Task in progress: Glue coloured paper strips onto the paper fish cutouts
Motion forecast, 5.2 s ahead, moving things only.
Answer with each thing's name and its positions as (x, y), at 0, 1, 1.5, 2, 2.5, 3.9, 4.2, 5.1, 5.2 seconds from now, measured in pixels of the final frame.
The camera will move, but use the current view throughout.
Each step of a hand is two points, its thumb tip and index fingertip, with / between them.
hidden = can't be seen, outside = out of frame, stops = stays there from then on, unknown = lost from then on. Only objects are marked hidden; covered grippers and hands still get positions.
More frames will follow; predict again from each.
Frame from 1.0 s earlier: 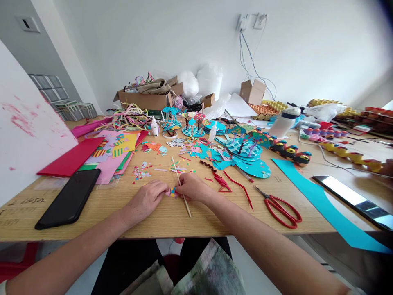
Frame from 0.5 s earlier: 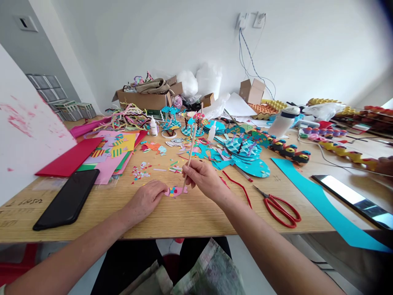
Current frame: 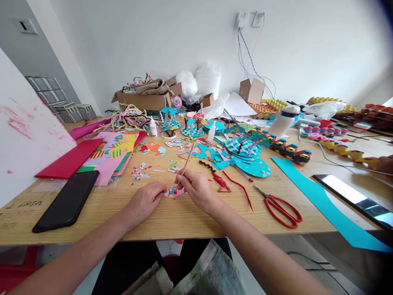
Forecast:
thin wooden stick: (185, 166) (178, 166) (177, 167) (176, 169) (200, 154) (203, 158) (209, 151) (173, 160) (173, 161)
left hand: (162, 192)/(167, 195) (162, 192)/(167, 195) (162, 192)/(167, 195) (162, 193)/(167, 195) (134, 167)/(136, 166) (142, 175)/(144, 180) (142, 174)/(143, 178) (171, 176)/(168, 176) (171, 176)/(170, 176)
right hand: (178, 177)/(177, 183) (172, 177)/(174, 184) (172, 177)/(174, 184) (172, 179)/(175, 188) (202, 147)/(197, 156) (201, 154)/(198, 164) (201, 154)/(198, 164) (171, 176)/(173, 178) (173, 176)/(174, 178)

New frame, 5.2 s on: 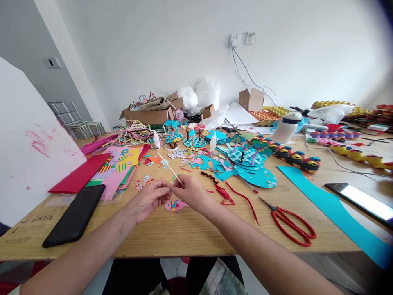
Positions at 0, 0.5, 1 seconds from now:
thin wooden stick: (174, 174) (173, 177) (202, 156)
left hand: (172, 189)/(171, 189) (176, 196)/(176, 198) (137, 177)/(137, 179)
right hand: (174, 189)/(175, 191) (177, 196)/(179, 197) (196, 157)/(194, 171)

